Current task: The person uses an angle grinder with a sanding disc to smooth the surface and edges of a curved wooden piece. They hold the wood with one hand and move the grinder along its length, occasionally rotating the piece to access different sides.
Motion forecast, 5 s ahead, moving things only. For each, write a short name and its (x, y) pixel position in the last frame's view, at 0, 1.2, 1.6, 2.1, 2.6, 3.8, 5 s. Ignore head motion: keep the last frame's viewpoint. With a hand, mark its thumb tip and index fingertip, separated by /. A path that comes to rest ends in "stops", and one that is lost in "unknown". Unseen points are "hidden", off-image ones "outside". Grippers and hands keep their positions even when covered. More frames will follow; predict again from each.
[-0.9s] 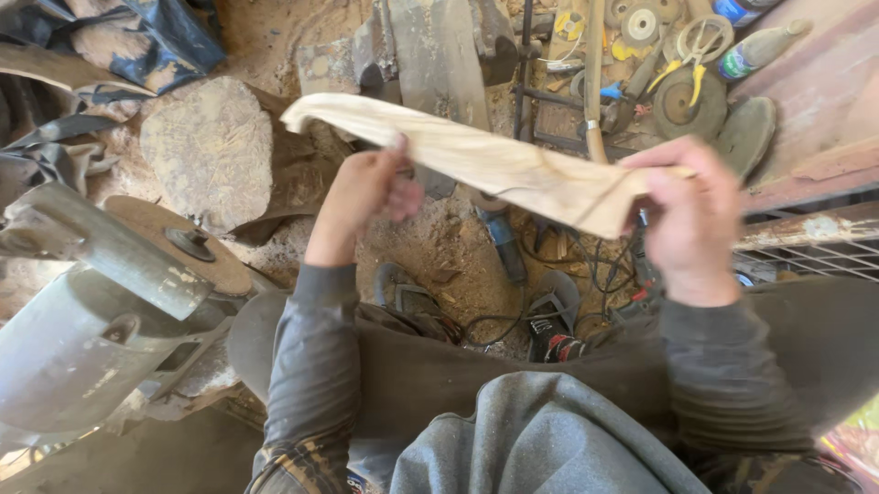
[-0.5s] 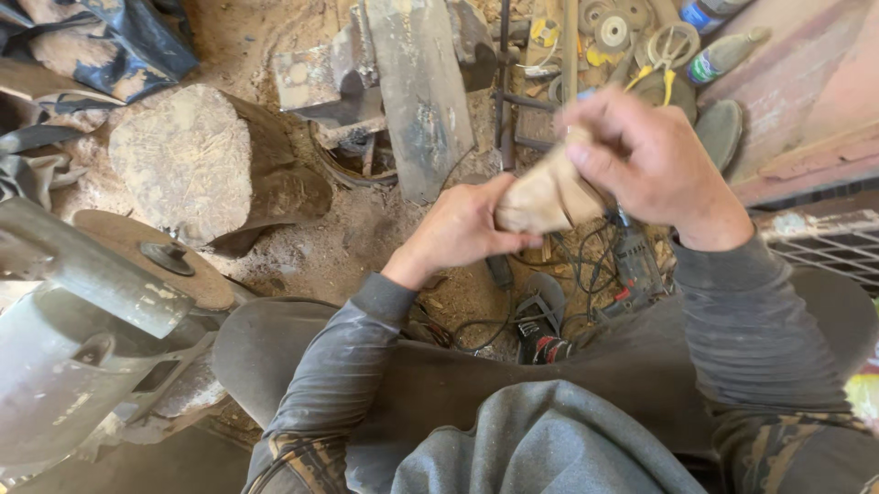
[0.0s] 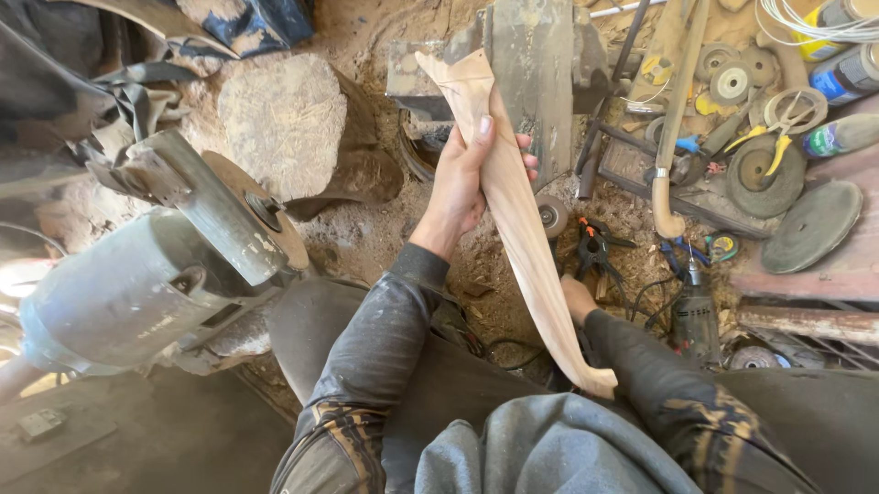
curved wooden piece: (519, 226) (483, 202) (496, 246) (506, 231) (450, 180) (550, 171) (579, 159)
blue angle grinder with sanding disc: (554, 231) (860, 232) (829, 262) (797, 257) (755, 271) (770, 255) (597, 208)
left hand: (491, 107)/(499, 105) (438, 71)/(477, 81) (456, 174)/(519, 180) (529, 259)/(521, 229) (451, 173)/(473, 154) (509, 150)/(522, 150) (478, 253)/(444, 236)
right hand: (523, 265)/(542, 274) (850, 149)/(783, 160) (825, 190)/(778, 200) (853, 215)/(797, 210) (786, 215)/(733, 238) (788, 212)/(744, 225) (573, 242)/(610, 174)

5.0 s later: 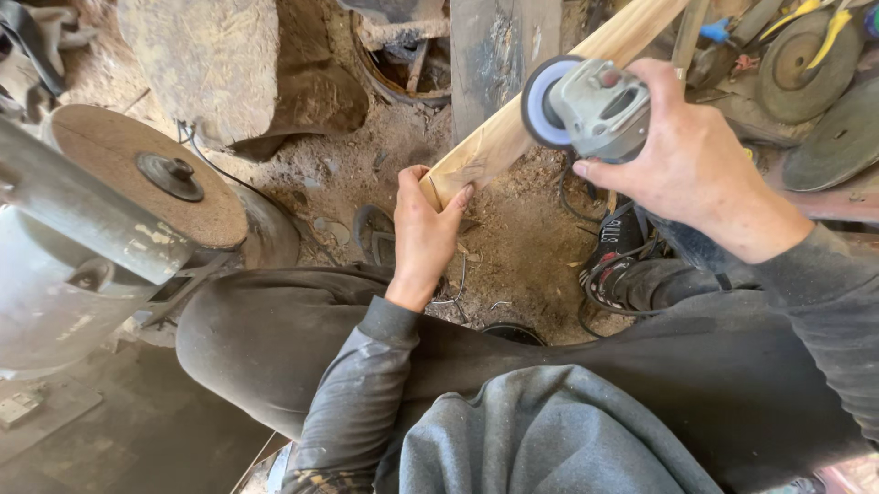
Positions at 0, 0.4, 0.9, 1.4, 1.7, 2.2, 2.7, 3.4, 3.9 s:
curved wooden piece: (593, 52) (576, 84) (603, 50) (594, 65) (591, 67) (583, 76) (580, 84) (585, 79) (596, 71)
blue angle grinder with sanding disc: (621, 134) (572, 162) (609, 122) (595, 140) (578, 145) (566, 155) (559, 166) (576, 157) (560, 170)
right hand: (583, 169)/(637, 73) (548, 201)/(582, 113) (565, 162)/(612, 75) (558, 171)/(611, 84) (549, 177)/(597, 90) (542, 192)/(584, 106) (534, 204)/(574, 120) (552, 195)/(598, 112) (544, 203)/(588, 116)

